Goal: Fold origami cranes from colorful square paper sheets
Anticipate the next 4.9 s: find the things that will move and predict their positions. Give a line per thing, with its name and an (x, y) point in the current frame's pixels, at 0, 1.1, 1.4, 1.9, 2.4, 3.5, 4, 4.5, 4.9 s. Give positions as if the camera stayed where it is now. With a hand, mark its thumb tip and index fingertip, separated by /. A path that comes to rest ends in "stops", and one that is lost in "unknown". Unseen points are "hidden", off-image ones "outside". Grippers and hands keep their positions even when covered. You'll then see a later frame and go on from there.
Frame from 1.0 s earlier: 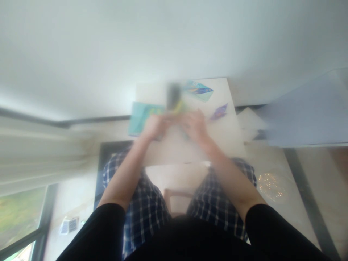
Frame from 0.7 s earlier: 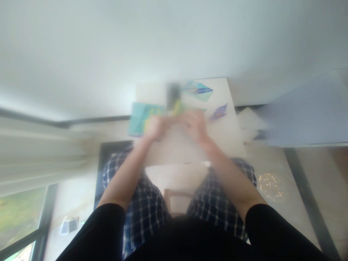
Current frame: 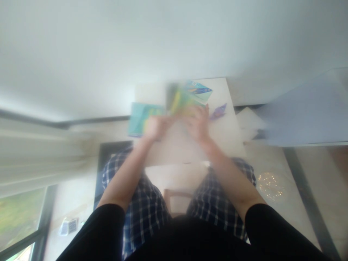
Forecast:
teal and yellow origami paper: (184, 104) (183, 103) (183, 103) (174, 109) (180, 113) (176, 118) (174, 115) (176, 112) (175, 112)
left hand: (169, 122)/(171, 120) (174, 118)/(175, 115) (172, 113)/(165, 95) (177, 120)/(172, 104) unknown
right hand: (185, 118)/(182, 118) (189, 110)/(194, 102) (192, 109)/(193, 105) (187, 116)/(180, 114) (184, 115)/(191, 101) (184, 117)/(184, 116) (188, 117)/(186, 112) (186, 114)/(185, 114) (183, 117)/(183, 115)

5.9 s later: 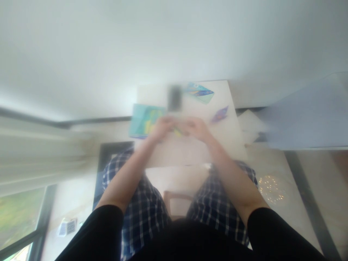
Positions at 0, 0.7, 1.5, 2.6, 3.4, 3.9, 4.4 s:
teal and yellow origami paper: (178, 127) (175, 130) (179, 118) (178, 118) (180, 122) (181, 125) (182, 124)
left hand: (177, 122)/(177, 125) (173, 120)/(174, 121) (177, 120)/(179, 120) (180, 125)/(177, 117) (180, 123)/(176, 125) (182, 126)/(178, 117) (181, 128)/(178, 132)
right hand: (179, 125)/(182, 128) (174, 132)/(176, 134) (183, 121)/(182, 112) (184, 119)/(181, 120) (181, 120)/(182, 122) (182, 121)/(185, 127) (184, 118)/(185, 123)

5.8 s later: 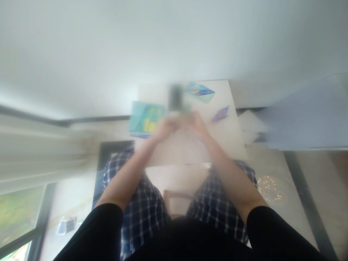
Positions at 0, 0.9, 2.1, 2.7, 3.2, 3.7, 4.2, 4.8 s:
left hand: (175, 127)/(181, 125) (178, 121)/(179, 121) (180, 122)/(179, 123) (181, 126)/(180, 122) (176, 115)/(179, 117) (178, 121)/(177, 119) (180, 120)/(177, 117) (178, 122)/(175, 111)
right hand: (180, 122)/(187, 116) (182, 118)/(182, 117) (186, 118)/(185, 113) (187, 119)/(184, 113) (185, 121)/(183, 116) (187, 121)/(182, 119) (181, 118)/(182, 120) (182, 118)/(181, 120)

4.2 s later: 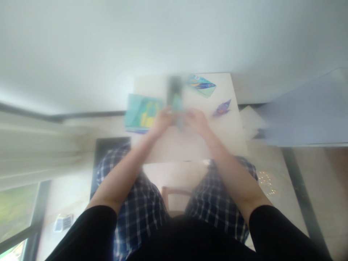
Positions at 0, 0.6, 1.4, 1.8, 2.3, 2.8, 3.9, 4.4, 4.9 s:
left hand: (179, 115)/(175, 113) (177, 117)/(174, 106) (178, 118)/(178, 121) (179, 127)/(179, 127) (180, 121)/(178, 125) (180, 113)/(178, 115) (178, 116)/(178, 114) (174, 118)/(176, 112) (175, 117)/(175, 115)
right hand: (180, 113)/(181, 115) (182, 113)/(180, 115) (181, 112)/(182, 116) (182, 112)/(186, 119) (181, 111)/(184, 119) (183, 112)/(189, 120) (182, 117)/(182, 112) (179, 121)/(175, 114) (185, 111)/(184, 108)

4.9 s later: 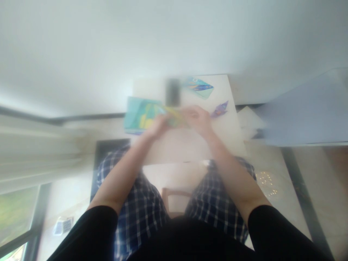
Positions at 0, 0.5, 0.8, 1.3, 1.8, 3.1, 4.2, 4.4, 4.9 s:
left hand: (174, 118)/(174, 116) (177, 120)/(180, 119) (176, 120)/(179, 118) (176, 118)/(178, 118) (180, 118)/(179, 120) (177, 119)/(181, 119) (177, 123)/(178, 118) (176, 120)/(176, 117) (173, 111)/(173, 117)
right hand: (183, 112)/(183, 109) (182, 117)/(181, 112) (182, 116)/(180, 111) (183, 116)/(181, 114) (185, 114)/(185, 116) (181, 122)/(180, 117) (180, 120)/(180, 120) (180, 119)/(179, 117) (182, 114)/(184, 121)

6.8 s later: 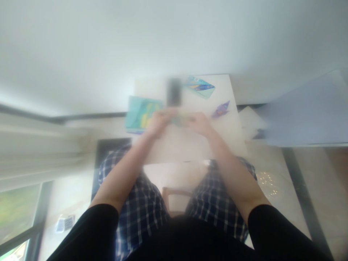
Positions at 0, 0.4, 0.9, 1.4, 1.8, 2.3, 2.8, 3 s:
teal and yellow origami paper: (180, 119) (182, 119) (181, 129) (180, 118) (180, 117) (178, 117) (181, 119) (183, 124)
left hand: (175, 112)/(175, 112) (176, 118)/(176, 120) (181, 126)/(180, 129) (180, 117)/(177, 122) (180, 117)/(177, 120) (179, 120)/(178, 120) stops
right hand: (181, 122)/(181, 121) (184, 119)/(184, 116) (184, 119)/(183, 110) (184, 114)/(183, 108) (186, 114)/(184, 113) (184, 117)/(181, 118) (183, 116)/(184, 113) (182, 120)/(181, 120)

